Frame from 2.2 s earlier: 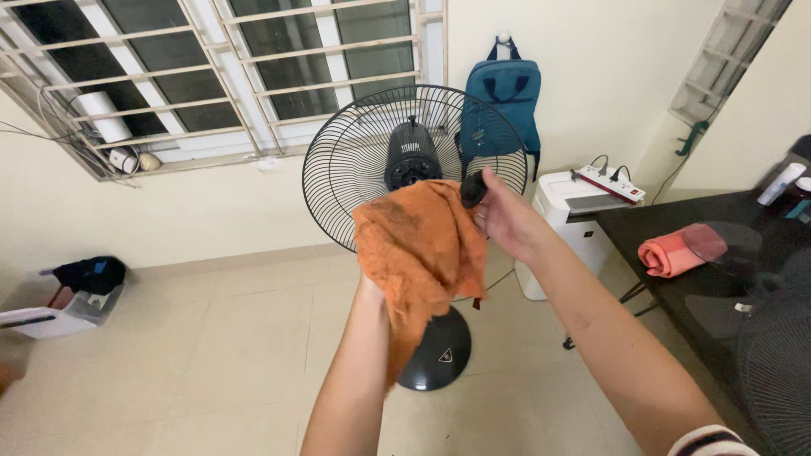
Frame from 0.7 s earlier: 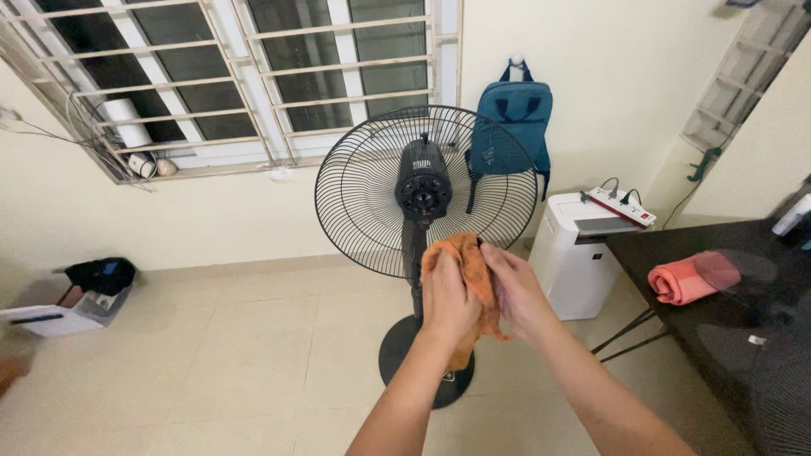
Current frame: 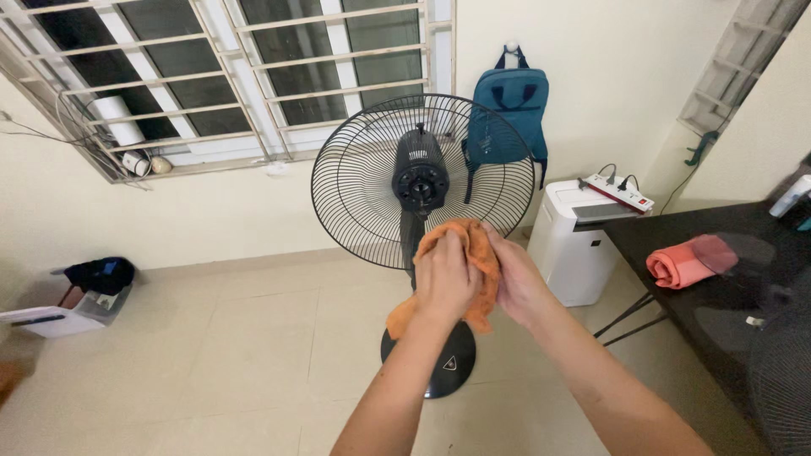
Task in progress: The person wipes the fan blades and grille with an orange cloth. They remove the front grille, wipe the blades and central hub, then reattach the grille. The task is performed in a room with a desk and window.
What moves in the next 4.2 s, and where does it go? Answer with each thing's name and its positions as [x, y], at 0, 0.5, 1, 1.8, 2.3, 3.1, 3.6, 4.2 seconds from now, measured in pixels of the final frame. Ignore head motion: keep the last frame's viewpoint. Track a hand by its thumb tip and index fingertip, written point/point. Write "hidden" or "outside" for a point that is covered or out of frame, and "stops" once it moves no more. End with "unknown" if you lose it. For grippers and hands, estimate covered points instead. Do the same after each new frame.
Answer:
orange cloth: [466, 272] [452, 297] [478, 272] [454, 272] [459, 297] [455, 287] [446, 297] [461, 300]
black round fan blade cap: [482, 232] [484, 228] [479, 225] [471, 219] [475, 228] [467, 226] [471, 236] hidden
left hand: [473, 254]/[459, 237] [438, 228]/[430, 211] [477, 241]/[476, 216] [447, 217]/[456, 203] [449, 217]/[464, 222] [439, 227]/[450, 226] [419, 235]/[426, 230] [469, 244]/[463, 228]
right hand: [494, 228]/[468, 232] [512, 211]/[474, 213] [494, 234]/[469, 229] [463, 239]/[468, 189] [456, 252]/[459, 202] [458, 252]/[460, 203] [464, 260]/[472, 214] [493, 239]/[463, 232]

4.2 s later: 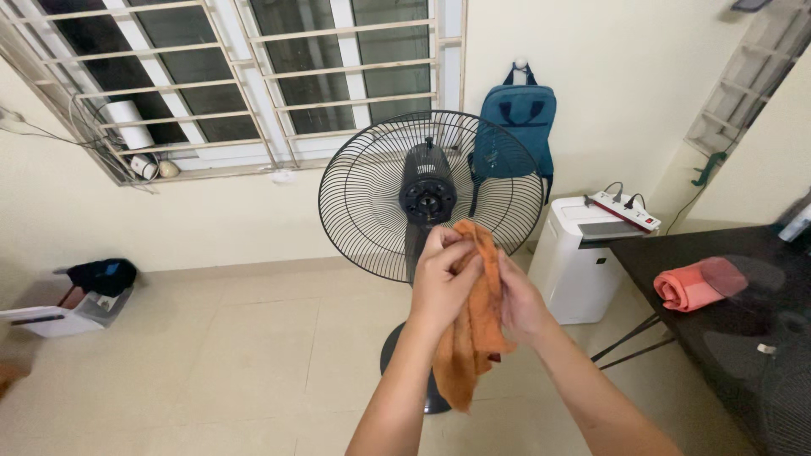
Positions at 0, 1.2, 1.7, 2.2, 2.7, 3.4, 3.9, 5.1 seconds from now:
orange cloth: [471, 314] [466, 319] [476, 314] [494, 319] [476, 319] [476, 311] [489, 317] [469, 280]
black round fan blade cap: hidden [482, 251] [495, 248] [495, 237] [495, 227] [490, 229] hidden [497, 231]
left hand: [481, 258]/[475, 241] [465, 244]/[468, 246] [475, 244]/[472, 246] [490, 253]/[485, 247] [474, 227]/[482, 229] [474, 230]/[473, 235] [484, 245]/[475, 239] [461, 213]/[468, 212]
right hand: [504, 253]/[473, 245] [479, 263]/[482, 242] [493, 257]/[494, 239] [505, 235]/[483, 243] [493, 228]/[496, 229] [491, 232]/[491, 233] [498, 228]/[485, 241] [511, 215]/[491, 222]

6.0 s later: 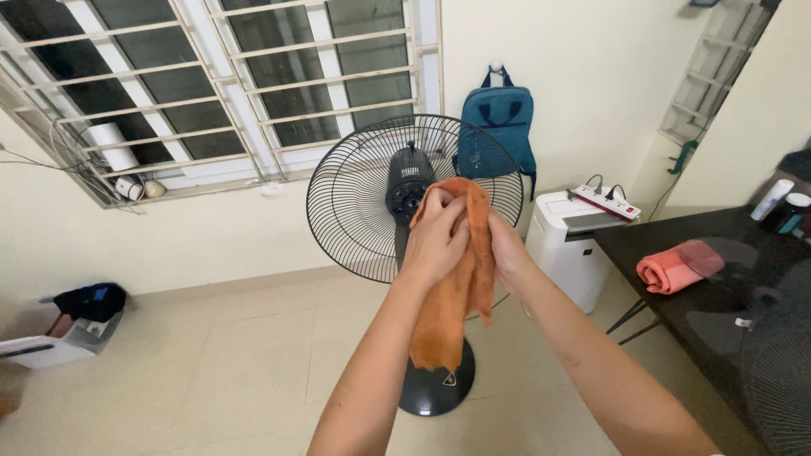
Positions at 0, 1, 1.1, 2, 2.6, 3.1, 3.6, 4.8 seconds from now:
orange cloth: [456, 279] [446, 271] [444, 275] [462, 285] [465, 302] [459, 251] [467, 292] [463, 283]
left hand: [468, 223]/[470, 197] [450, 194]/[453, 188] [458, 198]/[459, 189] [467, 205]/[463, 193] [451, 199]/[459, 194] [451, 203]/[448, 192] [455, 206]/[452, 190] [458, 204]/[464, 199]
right hand: [479, 203]/[451, 198] [464, 220]/[469, 205] [471, 209]/[470, 204] [487, 201]/[477, 207] [475, 222]/[472, 202] [471, 209]/[468, 201] [474, 204]/[468, 203] [478, 216]/[480, 204]

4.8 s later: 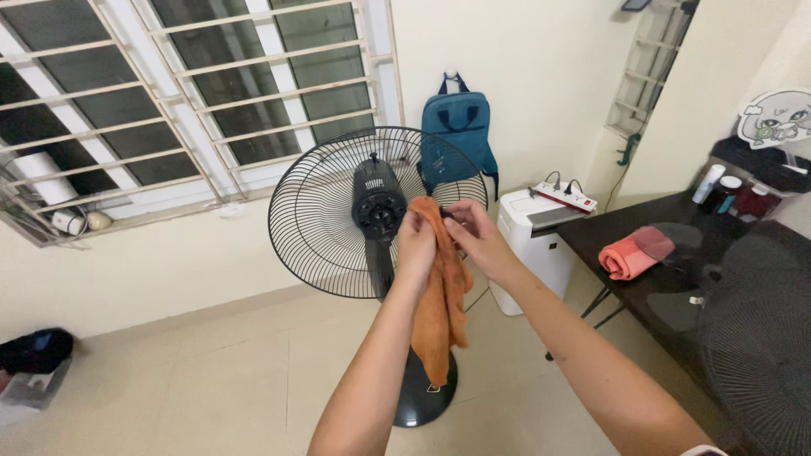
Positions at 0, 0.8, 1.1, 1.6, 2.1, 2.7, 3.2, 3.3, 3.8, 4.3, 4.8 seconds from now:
orange cloth: [438, 291] [486, 271] [532, 264] [657, 252] [752, 234] [776, 195] [799, 190] [802, 187] [810, 177] outside outside
black round fan blade cap: [447, 214] [530, 209] [594, 207] [758, 205] outside outside outside [802, 250] hidden hidden hidden
left hand: [428, 213]/[434, 207] [478, 201]/[482, 188] [533, 190]/[540, 182] [666, 173]/[675, 164] [764, 153]/[774, 139] outside outside outside outside outside outside
right hand: [449, 225]/[450, 212] [555, 204]/[538, 204] [625, 204]/[609, 207] [801, 202]/[771, 205] outside outside [799, 241]/outside [781, 245]/[802, 244] [753, 285]/[766, 276] [755, 276]/[764, 269] [754, 283]/[758, 275]

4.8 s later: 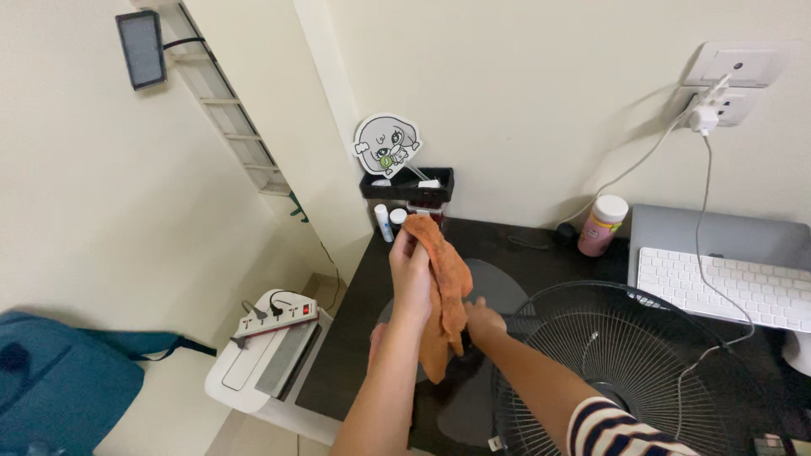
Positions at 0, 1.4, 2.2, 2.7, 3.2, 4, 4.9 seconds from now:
orange cloth: [444, 294] [532, 321] [592, 373] [611, 378] [629, 400] [659, 406] [653, 426]
black wire front fan grille: [621, 386] [626, 424] [619, 423] [624, 423] [640, 435] [622, 429] [627, 430]
left hand: [427, 236]/[429, 222] [523, 252]/[530, 243] [592, 297]/[600, 290] [601, 303]/[608, 293] [613, 305]/[621, 293] [649, 314]/[657, 306] [642, 332]/[649, 319]
right hand: [462, 328]/[459, 309] [621, 371]/[649, 351] outside [697, 447]/[648, 449] outside outside outside

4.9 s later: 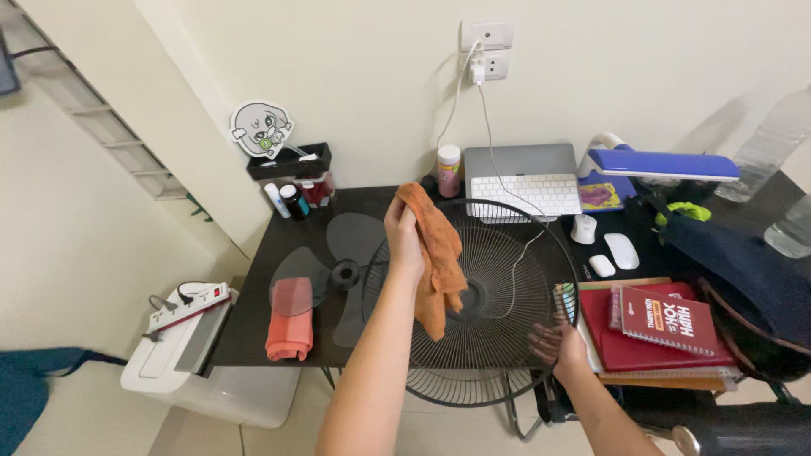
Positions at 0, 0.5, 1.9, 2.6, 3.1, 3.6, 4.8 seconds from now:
orange cloth: [436, 260] [411, 298] outside outside outside outside outside
black wire front fan grille: [469, 301] [450, 317] outside outside outside outside outside
left hand: [415, 200]/[420, 192] [374, 236]/[379, 230] outside outside outside unknown
right hand: [557, 331]/[554, 317] [552, 340]/[546, 319] outside outside outside outside outside

